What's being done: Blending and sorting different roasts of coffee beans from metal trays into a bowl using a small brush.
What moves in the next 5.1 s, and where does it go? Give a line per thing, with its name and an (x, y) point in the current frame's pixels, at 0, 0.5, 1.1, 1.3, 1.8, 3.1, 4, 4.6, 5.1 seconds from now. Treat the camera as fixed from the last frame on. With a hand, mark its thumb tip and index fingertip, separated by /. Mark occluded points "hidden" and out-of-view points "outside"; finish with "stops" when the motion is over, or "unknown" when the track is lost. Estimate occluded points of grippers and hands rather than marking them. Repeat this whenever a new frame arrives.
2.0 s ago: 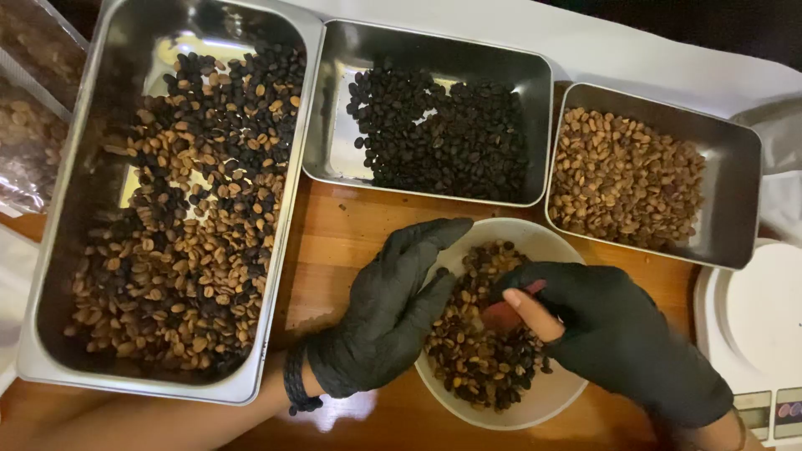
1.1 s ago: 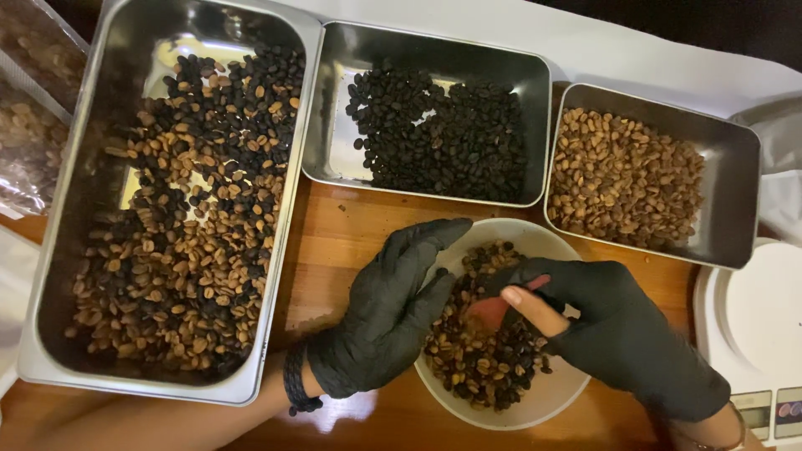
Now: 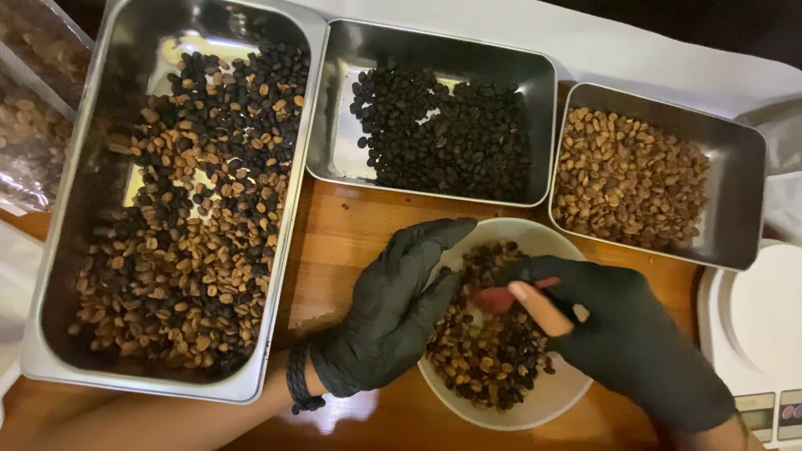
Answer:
small red plastic spoon: (508, 296) (483, 328) (501, 316) (499, 315) (492, 321) (583, 273) (523, 338) (738, 204) (559, 312)
right hand: (515, 290)/(509, 283) (483, 321)/(501, 347) (503, 302)/(510, 323) (500, 302)/(503, 320) (496, 311)/(495, 328) (632, 297)/(603, 267) (518, 324)/(499, 342) (708, 179)/(690, 259) (572, 314)/(550, 300)

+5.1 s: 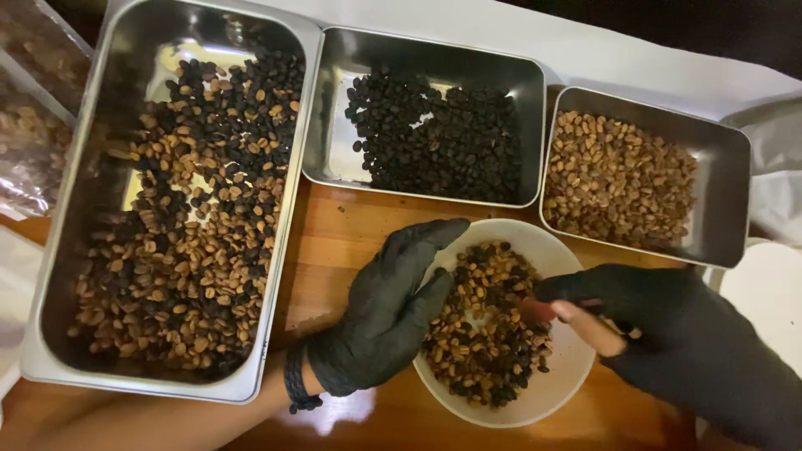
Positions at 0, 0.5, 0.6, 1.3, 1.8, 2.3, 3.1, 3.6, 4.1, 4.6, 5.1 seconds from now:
small red plastic spoon: (551, 309) (514, 323) (520, 320) (498, 310) (523, 317) (694, 170) (489, 323) (515, 301) (508, 301) (517, 306) (491, 321)
right hand: (563, 311)/(542, 298) (510, 320)/(507, 330) (519, 312)/(526, 328) (500, 303)/(491, 313) (528, 294)/(519, 334) (745, 162)/(685, 174) (491, 316)/(478, 319) (520, 300)/(514, 308) (509, 299)/(511, 308) (523, 300)/(513, 307) (491, 316)/(499, 332)

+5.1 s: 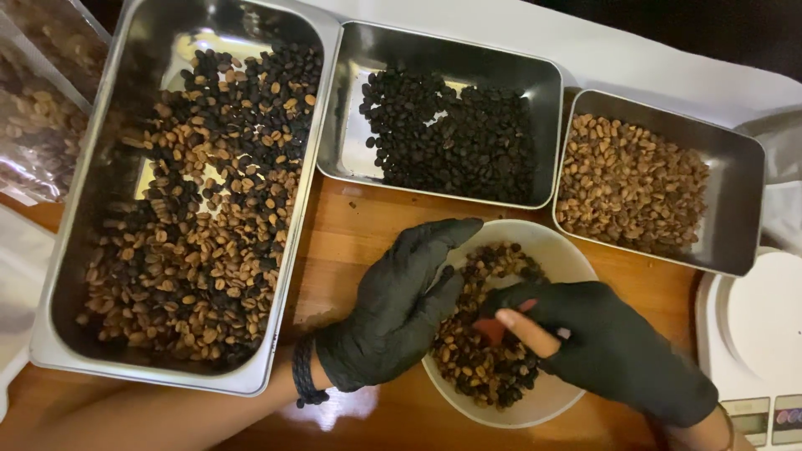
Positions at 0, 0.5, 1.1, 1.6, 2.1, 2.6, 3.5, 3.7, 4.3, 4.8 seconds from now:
small red plastic spoon: (501, 322) (515, 320) (521, 307) (500, 316) (520, 319) (516, 321) (509, 300) (505, 295) (526, 270) (498, 300)
right hand: (502, 317)/(509, 334) (515, 310)/(512, 339) (526, 300)/(528, 316) (505, 310)/(516, 322) (515, 303)/(542, 351) (515, 300)/(550, 354) (516, 291)/(512, 299) (506, 288)/(515, 300) (534, 262)/(548, 293) (500, 289)/(513, 311)

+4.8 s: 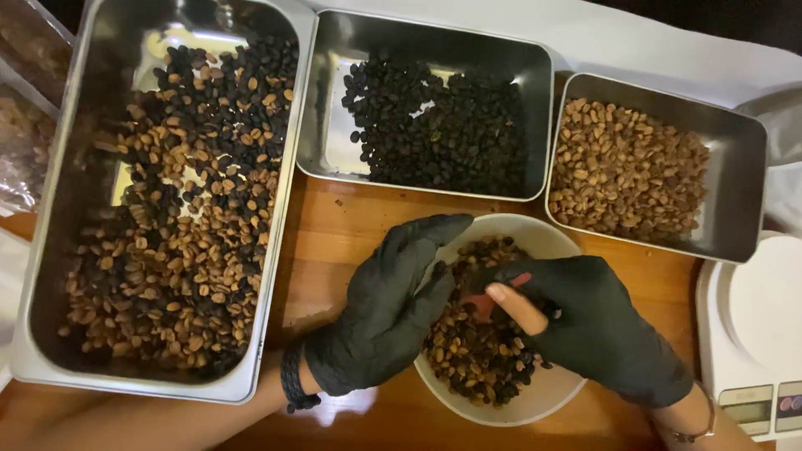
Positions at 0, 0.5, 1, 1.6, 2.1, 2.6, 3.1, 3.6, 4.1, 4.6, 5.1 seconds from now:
small red plastic spoon: (491, 298) (516, 274) (495, 291) (497, 296) (484, 302) (489, 316) (490, 320) (485, 319) (484, 331) (490, 343) (488, 335)
right hand: (492, 287)/(507, 309) (526, 261)/(520, 274) (495, 279)/(511, 305) (500, 282)/(504, 307) (491, 299)/(492, 300) (496, 309)/(481, 303) (492, 316)/(480, 317) (491, 320)/(478, 312) (489, 329)/(481, 319) (495, 338)/(481, 336) (493, 329)/(475, 320)

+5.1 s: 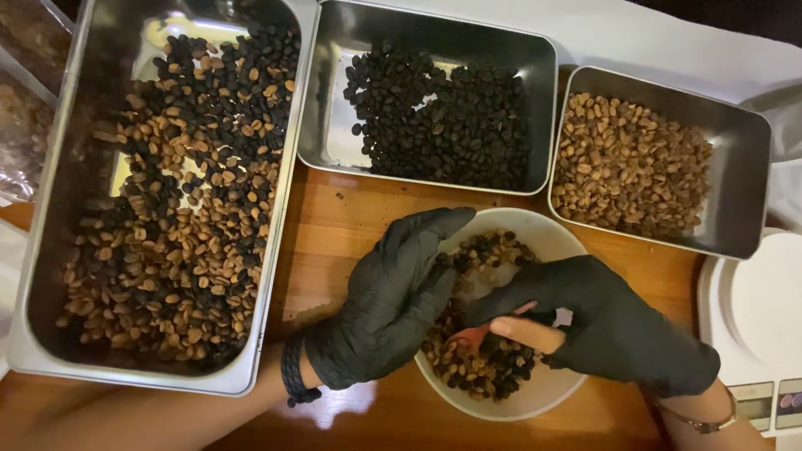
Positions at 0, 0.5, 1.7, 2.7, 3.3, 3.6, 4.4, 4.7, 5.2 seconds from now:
small red plastic spoon: (487, 328) (486, 324) (496, 359) (508, 353) (715, 154) (564, 282) (512, 267) (492, 290) (495, 290)
right hand: (492, 323)/(474, 313) (492, 319)/(479, 313) (493, 355)/(483, 358) (502, 336)/(511, 358) (732, 162)/(705, 182) (589, 274)/(577, 273) (518, 255)/(518, 267) (494, 283)/(491, 288) (499, 284)/(505, 291)

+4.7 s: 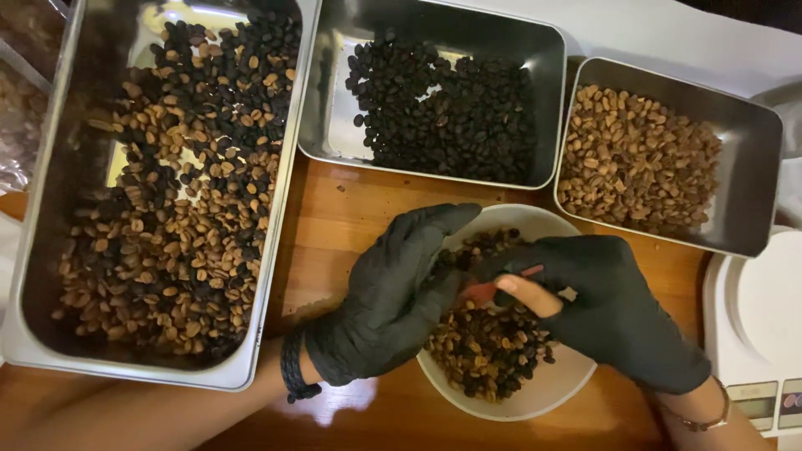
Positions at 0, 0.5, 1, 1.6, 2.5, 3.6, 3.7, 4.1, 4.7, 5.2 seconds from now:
small red plastic spoon: (495, 287) (497, 287) (481, 335) (488, 332) (477, 321) (487, 351) (489, 345) (501, 327) (562, 176) (482, 311)
right hand: (496, 279)/(493, 285) (501, 280)/(507, 287) (484, 326)/(495, 341) (486, 321)/(476, 339) (487, 316)/(469, 315) (490, 337)/(485, 352) (490, 331)/(488, 350) (508, 306)/(485, 318) (603, 206)/(590, 172) (484, 288)/(495, 294)

